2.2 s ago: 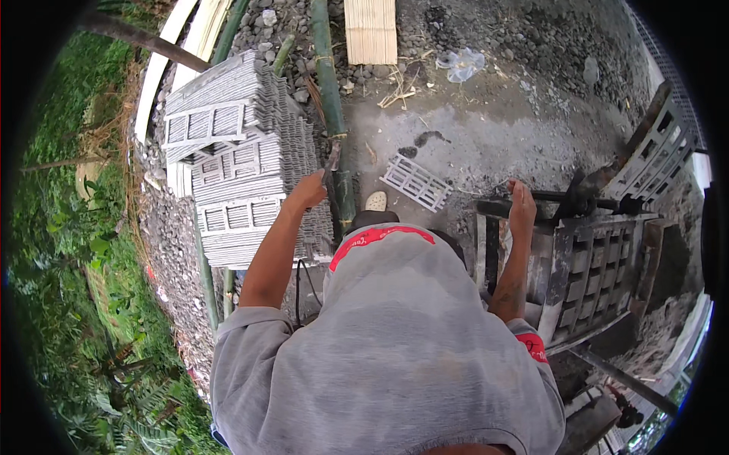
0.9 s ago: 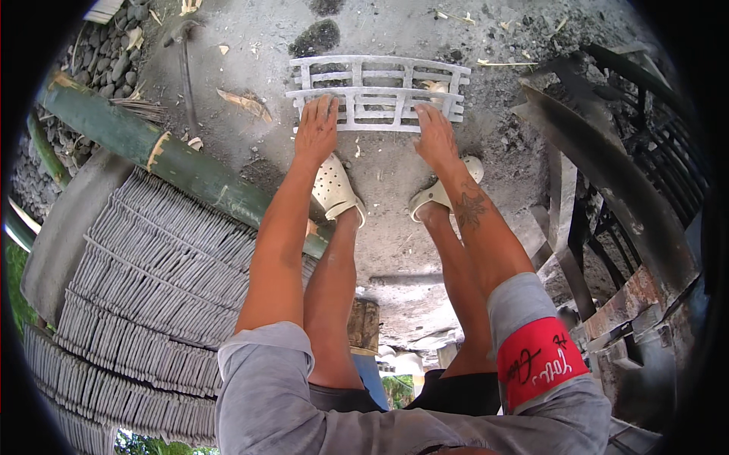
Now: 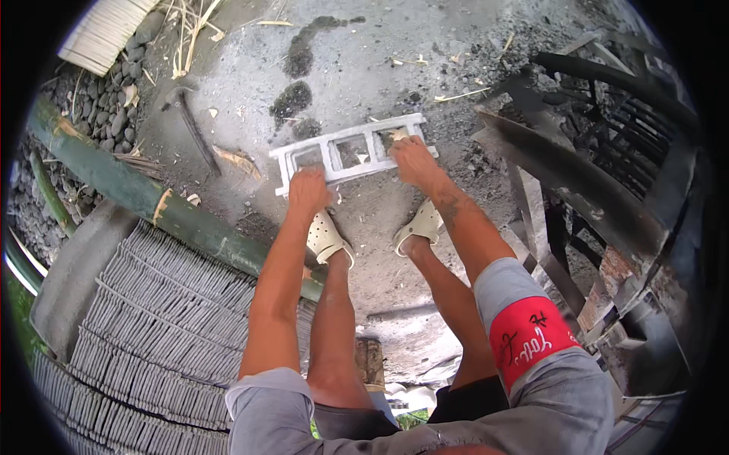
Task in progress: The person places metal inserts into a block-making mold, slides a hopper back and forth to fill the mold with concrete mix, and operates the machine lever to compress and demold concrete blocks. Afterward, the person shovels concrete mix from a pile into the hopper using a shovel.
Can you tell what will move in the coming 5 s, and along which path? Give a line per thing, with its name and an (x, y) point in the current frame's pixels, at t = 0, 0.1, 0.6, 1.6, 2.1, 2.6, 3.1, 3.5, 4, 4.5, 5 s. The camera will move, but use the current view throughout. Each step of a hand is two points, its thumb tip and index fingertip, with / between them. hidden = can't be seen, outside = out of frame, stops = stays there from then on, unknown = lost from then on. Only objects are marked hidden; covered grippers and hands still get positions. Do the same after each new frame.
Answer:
ladder-shaped metal insert: (351, 150) (342, 176) (381, 372) (660, 377) hidden hidden hidden hidden hidden hidden hidden
ladder-shaped metal insert: (354, 156) (345, 182) (382, 381) (657, 389) hidden hidden (700, 284) (698, 281) hidden hidden hidden
left hand: (323, 186)/(320, 179) (313, 213)/(310, 205) (299, 384)/(304, 358) unknown
right hand: (402, 164)/(396, 155) (400, 178)/(393, 170) (452, 389)/(447, 376) (633, 390)/(637, 386) unknown

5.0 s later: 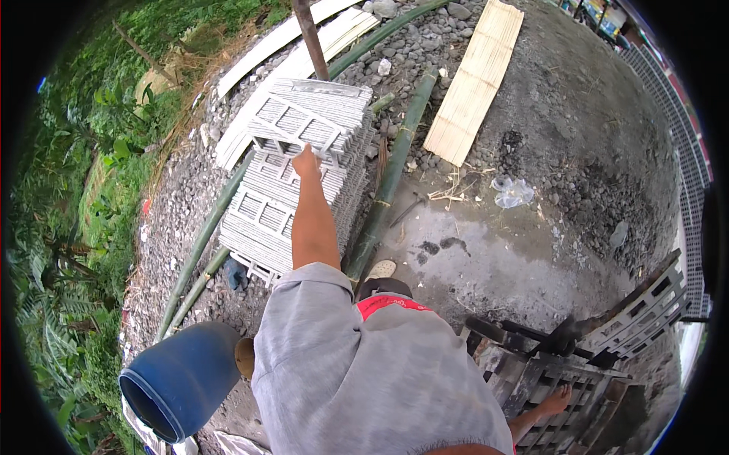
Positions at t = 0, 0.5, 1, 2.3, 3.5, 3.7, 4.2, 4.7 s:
ladder-shaped metal insert: (297, 126) (305, 73) (598, 400) hidden hidden hidden hidden hidden
sliding metal hopper with concrete mix: (629, 421) (629, 421) (629, 421) (629, 421) (611, 420) (610, 420) (603, 429) (605, 436)
left hand: (310, 145)/(312, 150) (309, 103)/(314, 117) (561, 309)/(553, 292) (524, 391)/(534, 391) (579, 434)/(583, 429) (580, 433)/(583, 424) (591, 425)/(596, 415) (586, 422)/(589, 411)
right hand: (564, 386)/(569, 386) (540, 413)/(529, 415) outside outside (465, 454)/(455, 454) (459, 453)/(447, 453) (467, 451)/(459, 452) (466, 454)/outside

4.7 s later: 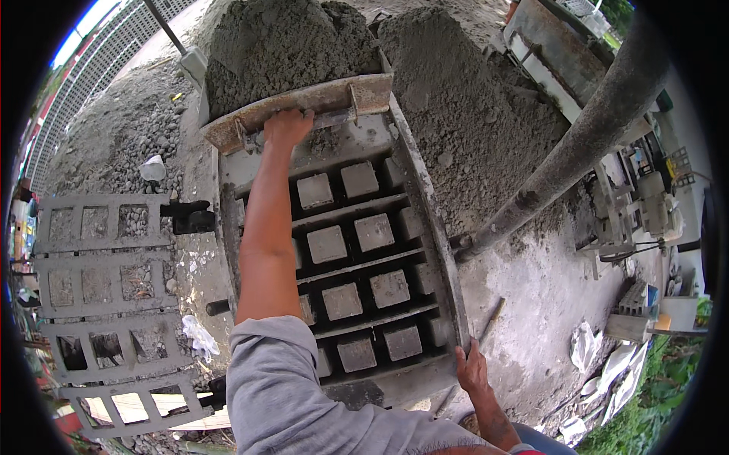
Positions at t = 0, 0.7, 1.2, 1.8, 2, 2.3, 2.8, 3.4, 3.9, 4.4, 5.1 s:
sliding metal hopper with concrete mix: (294, 66) (298, 103) (330, 223) (310, 239) (313, 218) (322, 214) (329, 216) (319, 220) (338, 205) (304, 206) (321, 284)
left hand: (309, 112)/(292, 119) (302, 147)/(284, 141) (343, 279)/(319, 269) (339, 298)/(320, 301) (342, 283)/(324, 287) (346, 279)/(328, 288) (340, 284)/(325, 295) (348, 307)/(326, 298) (347, 291)/(328, 297) (322, 313)/(312, 288) (329, 341)/(322, 329)
right hand: (458, 349)/(469, 338) (448, 334)/(459, 321) (458, 328)/(466, 313) (476, 404)/(471, 407) (598, 373)/(581, 375) unknown

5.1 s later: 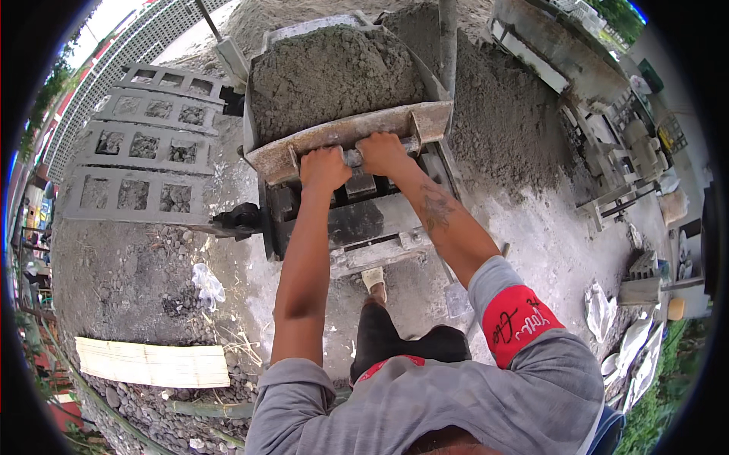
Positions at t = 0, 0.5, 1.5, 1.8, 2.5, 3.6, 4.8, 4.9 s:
sliding metal hopper with concrete mix: (339, 89) (346, 94) (340, 86) (334, 80) (353, 150) (339, 96) (335, 66) (324, 70)
left hand: (339, 170)/(334, 163) (337, 181)/(331, 169) (326, 163)/(326, 146) (323, 143)/(319, 136) (360, 251)/(357, 235) (336, 184)/(333, 170) (344, 122)/(337, 120) (337, 131)/(330, 128)
right hand: (369, 159)/(366, 154) (376, 174)/(377, 164) (367, 154)/(364, 142) (363, 138)/(363, 129) (404, 242)/(402, 233) (377, 175)/(369, 160) (371, 117)/(361, 104) (365, 122)/(356, 110)

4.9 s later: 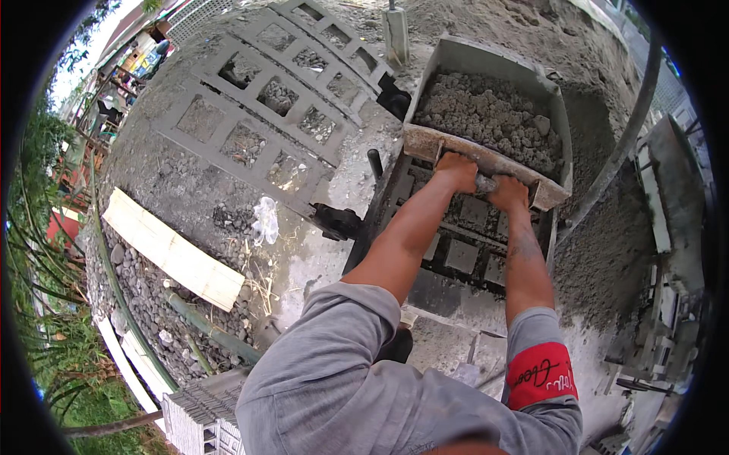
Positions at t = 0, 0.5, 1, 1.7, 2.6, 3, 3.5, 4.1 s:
sliding metal hopper with concrete mix: (490, 118) (493, 173) (480, 213) (500, 147) (487, 210) (486, 213) (483, 212) (489, 213)
left hand: (470, 184)/(465, 175) (444, 248)/(446, 237) (423, 306)/(429, 290) (453, 217)/(455, 206) (416, 276)/(427, 256) (427, 269)/(440, 248) (422, 270)/(432, 248) (428, 288)/(437, 270)
right hand: (498, 192)/(496, 174) (478, 262)/(480, 247) (455, 319)/(460, 306) (483, 231)/(483, 218) (493, 406)/(501, 401) outside (458, 453)/(461, 451) (464, 311)/(472, 292)

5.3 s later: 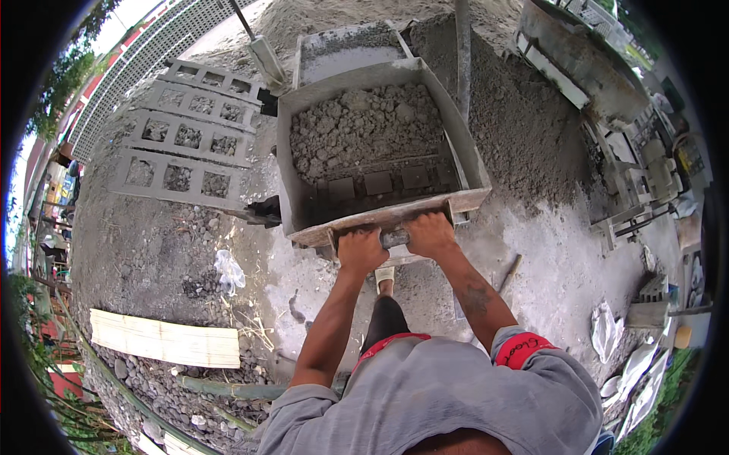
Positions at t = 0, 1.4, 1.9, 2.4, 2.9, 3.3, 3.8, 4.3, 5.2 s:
sliding metal hopper with concrete mix: (374, 148) (366, 109) (378, 138) (380, 138) (376, 137) (383, 146) (364, 82) (365, 103) (360, 76)
left hand: (376, 216)/(376, 201) (356, 183)/(354, 173) (362, 224)/(362, 207) (359, 222)/(360, 204) (357, 215)/(357, 199) (370, 233)/(370, 216) (356, 140)/(355, 129) (361, 171)/(359, 163) (354, 127)/(354, 117)
right hand: (415, 210)/(410, 199) (395, 180)/(393, 172) (402, 234)/(400, 214) (526, 366)/(525, 369) (462, 341)/(467, 334) (405, 229)/(401, 214) (387, 134)/(380, 123) (394, 168)/(386, 154) (383, 123)/(378, 114)

